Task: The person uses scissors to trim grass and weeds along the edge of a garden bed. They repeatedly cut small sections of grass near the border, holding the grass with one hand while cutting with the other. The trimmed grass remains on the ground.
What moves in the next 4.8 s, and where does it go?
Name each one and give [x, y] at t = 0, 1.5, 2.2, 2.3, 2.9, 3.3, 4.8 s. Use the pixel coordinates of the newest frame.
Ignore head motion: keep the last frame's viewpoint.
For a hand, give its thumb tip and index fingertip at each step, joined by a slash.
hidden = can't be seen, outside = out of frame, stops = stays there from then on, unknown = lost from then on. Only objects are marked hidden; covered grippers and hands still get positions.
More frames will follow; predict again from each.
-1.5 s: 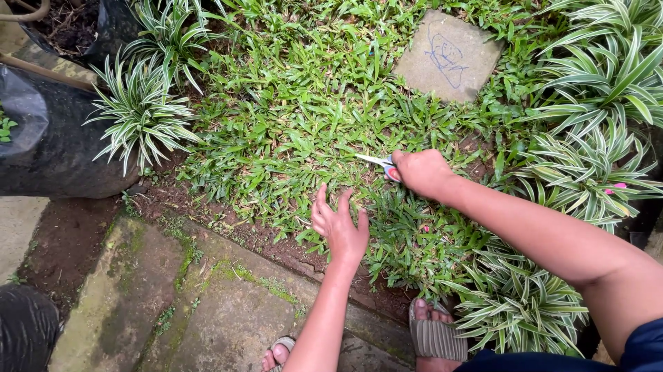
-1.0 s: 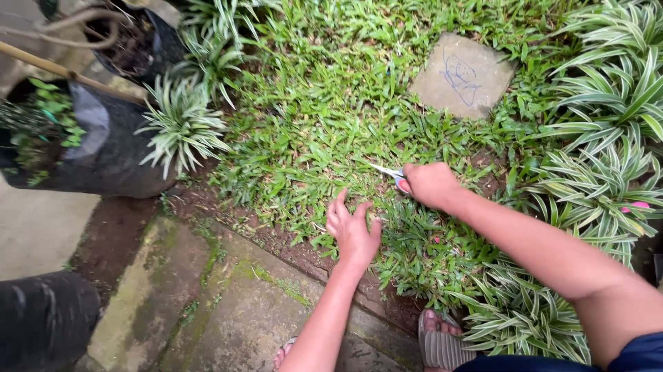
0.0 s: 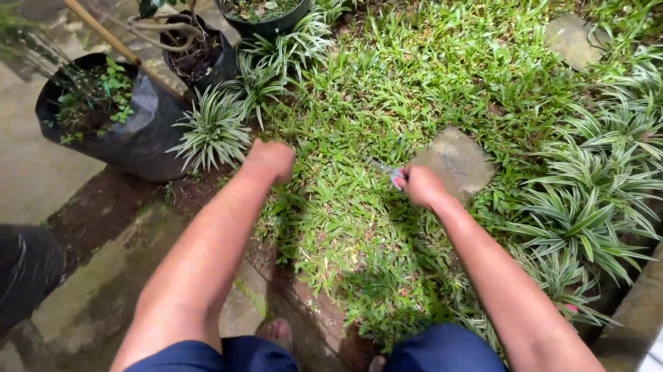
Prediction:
scissors with blue-grey and red handles: [391, 172] [359, 169] [330, 174] [326, 181] [332, 175] [329, 178] [313, 176]
left hand: [284, 173]/[282, 174] [288, 196]/[305, 180] [276, 202]/[284, 189] [274, 199]/[284, 186] [286, 199]/[294, 181] [287, 200]/[292, 180] [291, 177]/[294, 177]
right hand: [397, 191]/[404, 186] [352, 181]/[364, 185] [327, 187]/[340, 187] [329, 193]/[343, 188] [331, 188]/[347, 185] [332, 190]/[344, 185] [313, 188]/[323, 190]

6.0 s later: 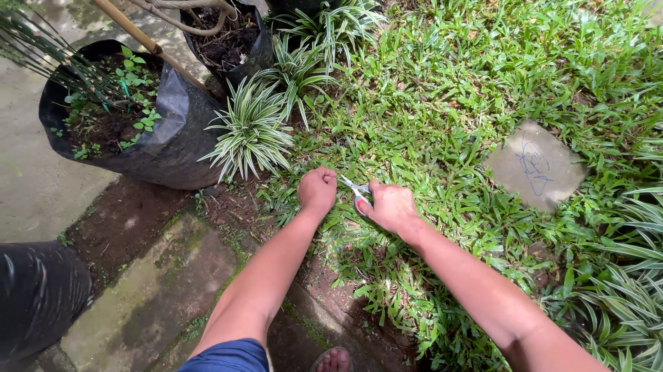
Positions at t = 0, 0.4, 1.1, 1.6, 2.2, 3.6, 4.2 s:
scissors with blue-grey and red handles: [356, 190] [366, 186] [384, 209] [398, 211] [393, 218] [387, 227] [381, 238]
left hand: [333, 182]/[336, 181] [329, 178]/[331, 177] [347, 214]/[345, 205] [358, 216]/[364, 210] [363, 200]/[362, 198] [356, 224]/[352, 199] [338, 223]/[344, 195]
right hand: [360, 207]/[375, 199] [367, 203]/[383, 196] [388, 220]/[403, 217] [401, 222]/[410, 226] [396, 229]/[399, 234] [385, 232]/[393, 246] [381, 245]/[389, 251]

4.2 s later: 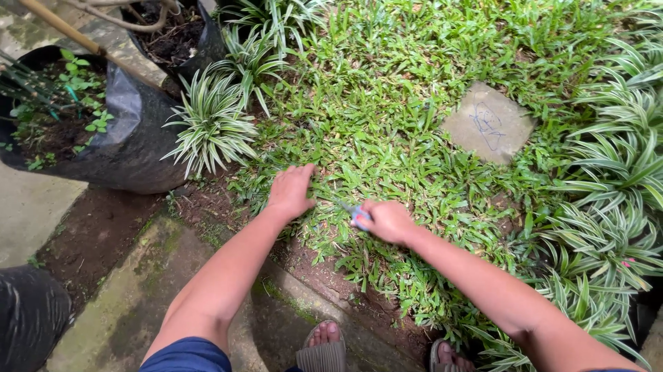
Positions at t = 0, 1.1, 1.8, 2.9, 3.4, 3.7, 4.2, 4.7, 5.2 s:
scissors with blue-grey and red handles: [354, 211] [408, 204] [376, 220] [370, 210] [371, 208] [376, 209] [382, 188] [382, 173] [367, 137]
left hand: [312, 204]/[314, 176] [298, 202]/[292, 178] [280, 209]/[275, 188] [280, 211]/[275, 189] [282, 206]/[279, 185] [278, 207]/[276, 186] [281, 207]/[279, 187] [288, 194]/[285, 176] [317, 194]/[323, 190]
right hand: [355, 218]/[363, 223] [418, 217]/[428, 207] [386, 231]/[395, 212] [393, 214]/[391, 207] [390, 211]/[389, 203] [388, 215]/[392, 202] [390, 200]/[401, 191] [382, 185]/[394, 182] [365, 149]/[382, 147]

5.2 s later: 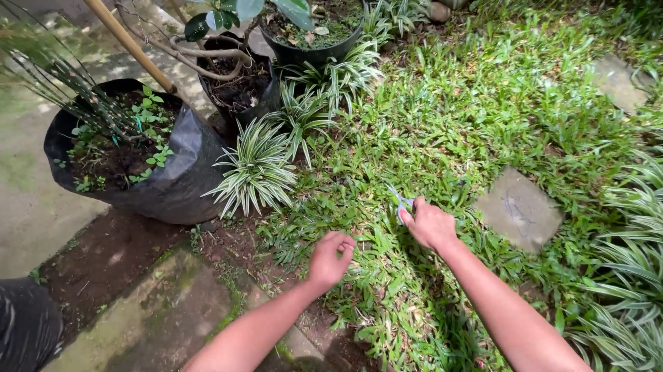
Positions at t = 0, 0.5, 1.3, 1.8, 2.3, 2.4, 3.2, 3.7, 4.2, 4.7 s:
scissors with blue-grey and red handles: [402, 203] [396, 212] [391, 195] [391, 195] [400, 199] [414, 198] [437, 206] [433, 191] [427, 198] [430, 200]
left hand: [346, 252]/[353, 249] [338, 251]/[345, 248] [340, 248]/[345, 239] [338, 251]/[343, 242] [339, 250]/[345, 240] [340, 250]/[345, 241] [353, 253]/[359, 242] [353, 257]/[360, 246] [369, 248]/[377, 230] [368, 257]/[376, 237]
right hand: [399, 214]/[414, 214] [393, 223]/[407, 227] [397, 210]/[411, 202] [394, 206]/[404, 203] [396, 211]/[407, 213] [408, 208]/[415, 214] [429, 208]/[438, 222] [427, 197]/[430, 215] [423, 196]/[425, 220] [423, 199]/[423, 222]

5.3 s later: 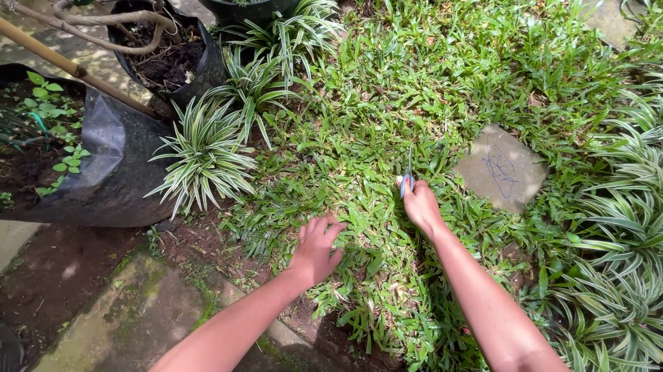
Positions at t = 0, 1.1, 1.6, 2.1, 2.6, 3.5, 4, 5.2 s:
scissors with blue-grey and red handles: [408, 175] [367, 197] [372, 184] [358, 200] [356, 202] [345, 213] [351, 216] [323, 213]
left hand: [337, 250]/[343, 231] [330, 266]/[336, 259] [327, 264]/[332, 258] [330, 263]/[334, 254] [330, 263]/[335, 255] [329, 261]/[335, 254] [301, 227]/[298, 217] [307, 236]/[303, 220]
right hand: [399, 182]/[403, 200] [364, 208]/[376, 214] [367, 197]/[376, 203] [357, 213]/[364, 220] [352, 213]/[355, 228] [342, 220]/[351, 234] [345, 224]/[355, 234] [316, 219]/[329, 232]

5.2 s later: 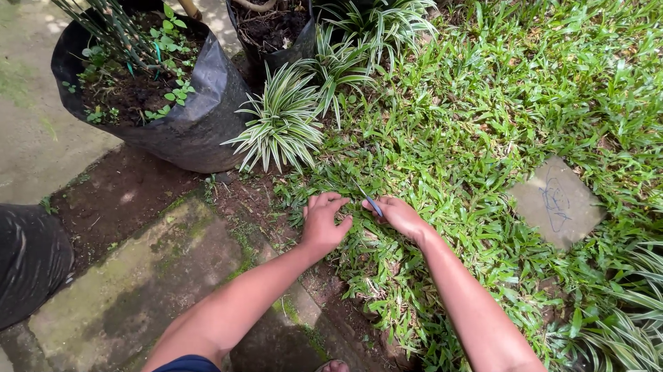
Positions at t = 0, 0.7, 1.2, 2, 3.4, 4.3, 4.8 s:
scissors with blue-grey and red handles: [370, 200] [371, 204] [379, 206] [356, 237] [347, 226] [387, 239] [410, 245]
left hand: [349, 218]/[347, 203] [344, 216]/[343, 203] [325, 202]/[329, 200] [315, 207]/[318, 198] [322, 214]/[327, 203] [332, 221]/[334, 214] [338, 230]/[341, 229]
right hand: [362, 204]/[371, 220] [365, 208]/[375, 220] [376, 213]/[383, 224] [351, 240]/[346, 260] [342, 221]/[337, 244] [379, 249]/[379, 257] [407, 260]/[415, 269]

